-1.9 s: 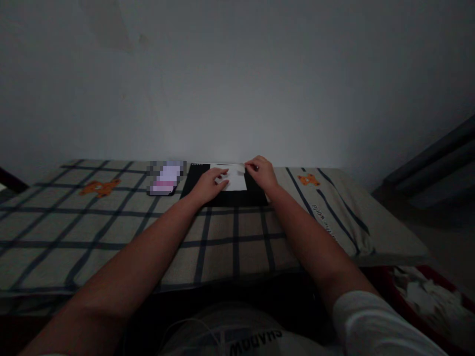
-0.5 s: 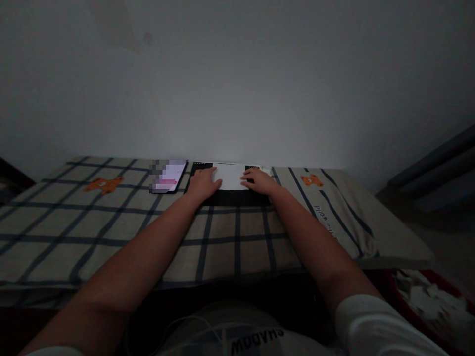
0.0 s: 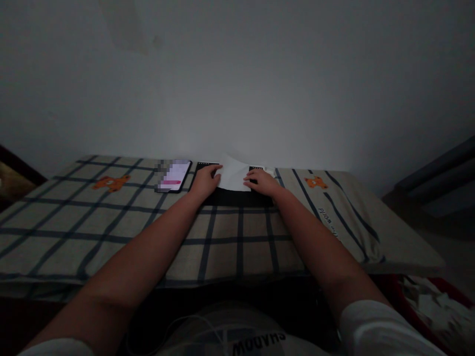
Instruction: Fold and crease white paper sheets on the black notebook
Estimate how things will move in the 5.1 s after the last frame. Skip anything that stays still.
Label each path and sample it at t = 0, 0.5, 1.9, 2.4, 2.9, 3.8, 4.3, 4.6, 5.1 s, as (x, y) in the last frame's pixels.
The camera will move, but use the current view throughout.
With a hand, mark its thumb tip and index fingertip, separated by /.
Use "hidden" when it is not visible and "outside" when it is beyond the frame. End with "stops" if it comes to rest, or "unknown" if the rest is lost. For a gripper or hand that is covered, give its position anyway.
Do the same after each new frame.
white paper sheet: (234, 175) (235, 170) (235, 180) (231, 180) (233, 182) (236, 181) (235, 186) stops
left hand: (220, 175)/(222, 167) (218, 172)/(219, 164) (231, 173)/(233, 175) (232, 174)/(230, 174) (235, 177)/(228, 176) (234, 177)/(226, 181) (232, 173)/(229, 179) stops
right hand: (245, 183)/(243, 181) (252, 169)/(253, 174) (245, 177)/(249, 177) (241, 178)/(242, 178) (237, 175)/(236, 174) (240, 172)/(239, 173) (238, 175)/(240, 180) stops

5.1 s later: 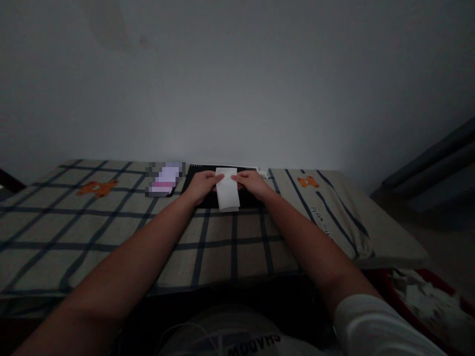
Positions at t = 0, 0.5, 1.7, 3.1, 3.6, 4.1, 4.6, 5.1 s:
white paper sheet: (227, 189) (228, 189) (228, 189) (231, 185) (225, 180) (229, 176) (226, 173) (228, 171)

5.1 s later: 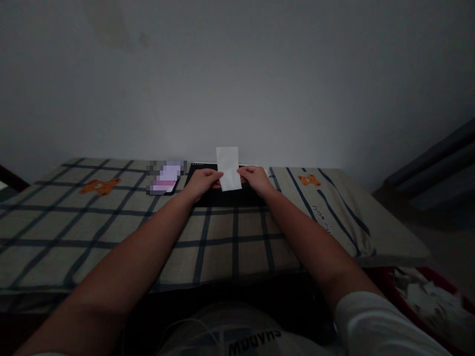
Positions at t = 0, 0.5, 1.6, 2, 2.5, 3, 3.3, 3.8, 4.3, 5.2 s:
white paper sheet: (229, 169) (230, 165) (231, 160) (233, 159) (226, 166) (229, 171) (229, 176) (230, 178) (229, 180) (231, 184)

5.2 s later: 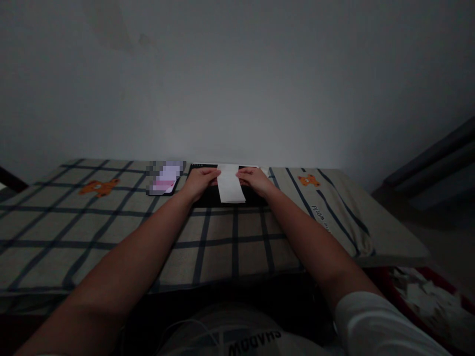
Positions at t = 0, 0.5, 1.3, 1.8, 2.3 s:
white paper sheet: (230, 184) (229, 188) (231, 180) (231, 174) (228, 170)

